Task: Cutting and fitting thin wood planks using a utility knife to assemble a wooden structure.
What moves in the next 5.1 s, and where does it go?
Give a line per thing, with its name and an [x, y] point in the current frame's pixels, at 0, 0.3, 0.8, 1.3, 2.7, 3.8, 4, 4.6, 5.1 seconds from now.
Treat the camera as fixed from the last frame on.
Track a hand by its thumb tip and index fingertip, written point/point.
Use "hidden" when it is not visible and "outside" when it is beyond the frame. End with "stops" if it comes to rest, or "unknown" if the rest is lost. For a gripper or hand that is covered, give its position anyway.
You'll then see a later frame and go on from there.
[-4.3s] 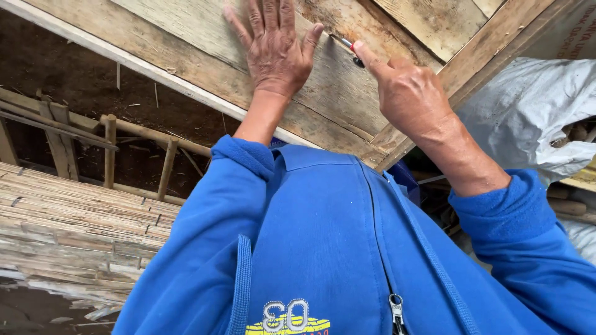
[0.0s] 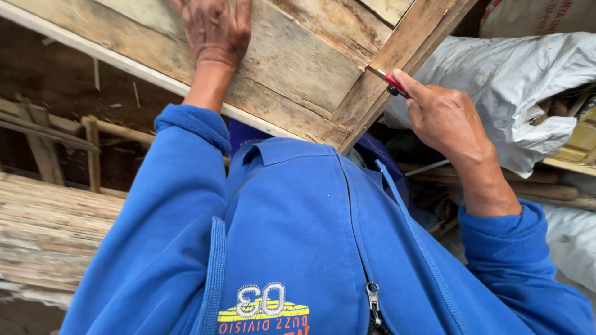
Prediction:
red utility knife: [391, 81] [398, 85] [363, 108] [373, 77] [331, 84] hidden hidden hidden hidden
pale grey-green thin plank: [251, 47] [251, 47] [251, 47] outside outside outside outside outside outside
dark-stained brown thin plank: [331, 23] [331, 23] [331, 23] [331, 23] [331, 23] [331, 23] [331, 23] outside outside
right hand: [418, 100]/[397, 70] [415, 102]/[400, 77] [367, 119]/[366, 111] [368, 95]/[372, 84] [321, 39]/[325, 0] [366, 46]/[379, 30] [354, 48]/[380, 26] [339, 59]/[376, 22] [333, 63]/[374, 24]

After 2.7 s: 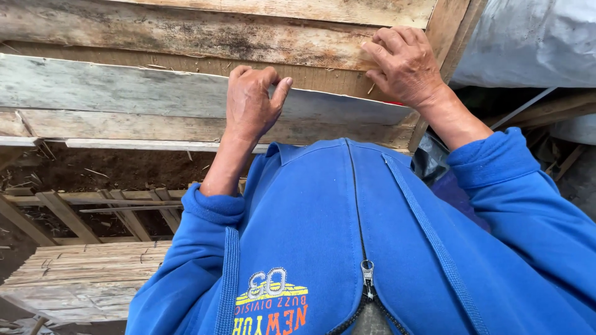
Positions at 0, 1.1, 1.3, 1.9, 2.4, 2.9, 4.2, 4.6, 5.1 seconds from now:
pale grey-green thin plank: [186, 95] [209, 87] [206, 87] [135, 127] stops
dark-stained brown thin plank: [200, 35] [200, 35] [200, 35] [209, 32] [210, 36] [198, 33] [207, 103] [224, 109] [191, 121]
left hand: [289, 80]/[273, 95] [286, 65]/[275, 83] [286, 65]/[274, 81] [270, 57]/[273, 26] [279, 56]/[270, 39] [279, 52]/[265, 61] [314, 151]/[317, 150] [313, 161]/[316, 160] [332, 178]/[318, 185]
right hand: [372, 71]/[368, 46] [411, 56]/[420, 39] [400, 61]/[419, 37] [390, 75]/[416, 37] [386, 81]/[414, 39] [402, 53]/[390, 49] [329, 117]/[339, 119] [331, 128]/[335, 130] [305, 130]/[318, 131]

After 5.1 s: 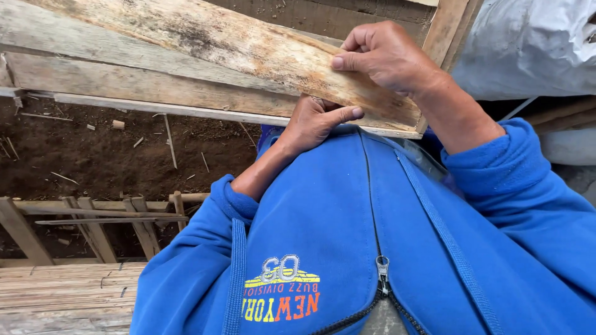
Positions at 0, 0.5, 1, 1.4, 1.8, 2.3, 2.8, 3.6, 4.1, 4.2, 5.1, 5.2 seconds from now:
dark-stained brown thin plank: [210, 39] [209, 33] [188, 25] [199, 21] [215, 25] [201, 22] [182, 27] [184, 28] [185, 18] [184, 16] outside outside
left hand: [360, 111]/[344, 123] [355, 108]/[357, 106] [334, 95]/[338, 98] [301, 80]/[302, 80] [292, 73]/[291, 63] [254, 61]/[255, 70] [307, 69]/[314, 74] [313, 77]/[319, 82] [307, 64]/[313, 68] [312, 62]/[317, 65] outside outside
right hand: [332, 63]/[344, 65] [328, 63]/[338, 64] [330, 48]/[332, 50] [307, 48]/[314, 47] [315, 53]/[315, 51] [317, 43]/[319, 37] [301, 40]/[307, 36] [288, 43]/[295, 37] [298, 31]/[312, 36] [300, 27]/[314, 31] unknown

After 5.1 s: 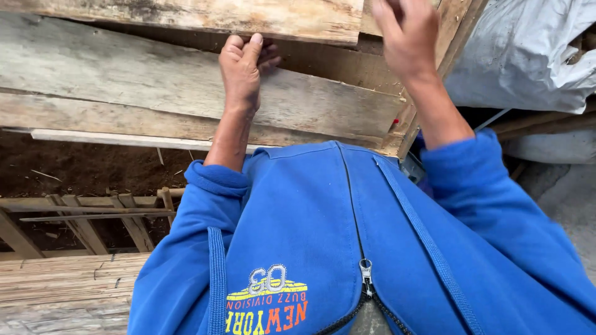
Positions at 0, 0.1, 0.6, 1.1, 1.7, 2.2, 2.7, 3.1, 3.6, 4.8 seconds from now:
red utility knife: [396, 122] [396, 122] [398, 121] [397, 132] [419, 70] [318, 50] [313, 51] [309, 51] [295, 54] [304, 45]
dark-stained brown thin plank: [172, 13] [178, 8] outside outside [242, 17] [284, 23] [298, 26] [304, 32] [313, 34] hidden
left hand: [260, 37]/[259, 47] [259, 35]/[255, 47] [257, 33]/[250, 45] [254, 29]/[248, 40] [252, 36]/[249, 41] [249, 37]/[245, 46] [250, 38]/[249, 44] [250, 36]/[255, 36] [252, 36]/[262, 45] unknown

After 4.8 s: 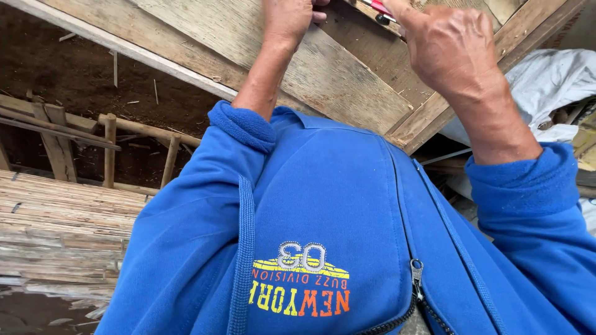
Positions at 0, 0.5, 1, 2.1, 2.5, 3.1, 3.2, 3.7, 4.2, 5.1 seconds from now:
red utility knife: [380, 8] [397, 27] [412, 47] outside outside outside outside outside outside outside
dark-stained brown thin plank: hidden hidden [372, 8] outside outside outside outside outside outside outside
right hand: [417, 22]/outside [423, 43]/[407, 19] [432, 70]/[423, 41] outside outside outside outside outside outside outside

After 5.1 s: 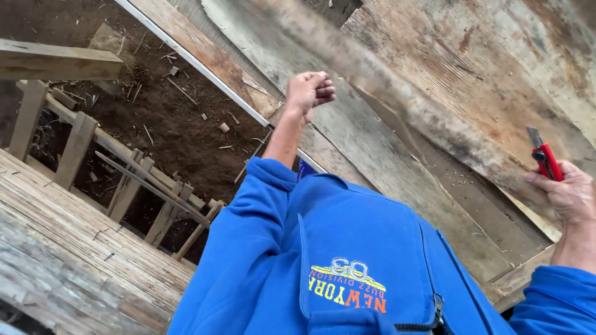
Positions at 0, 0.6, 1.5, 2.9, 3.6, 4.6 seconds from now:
red utility knife: [546, 158] [545, 161] [511, 150] [525, 171] [508, 182] [491, 209]
dark-stained brown thin plank: [410, 104] [425, 113] [407, 107] [396, 100] [417, 123] [414, 135]
long thin wood sliver: [321, 133] [386, 115] [304, 169] [237, 148] hidden hidden
left hand: [325, 71]/[326, 77] [355, 66]/[353, 75] [293, 20]/[298, 23] [79, 96]/[60, 92] [380, 69]/[372, 62] [347, 46]/[331, 42]
right hand: [525, 176]/[537, 164] [524, 178]/[537, 170] [501, 165]/[508, 163] [507, 180]/[517, 175] [495, 188]/[498, 188] [498, 222]/[509, 209]

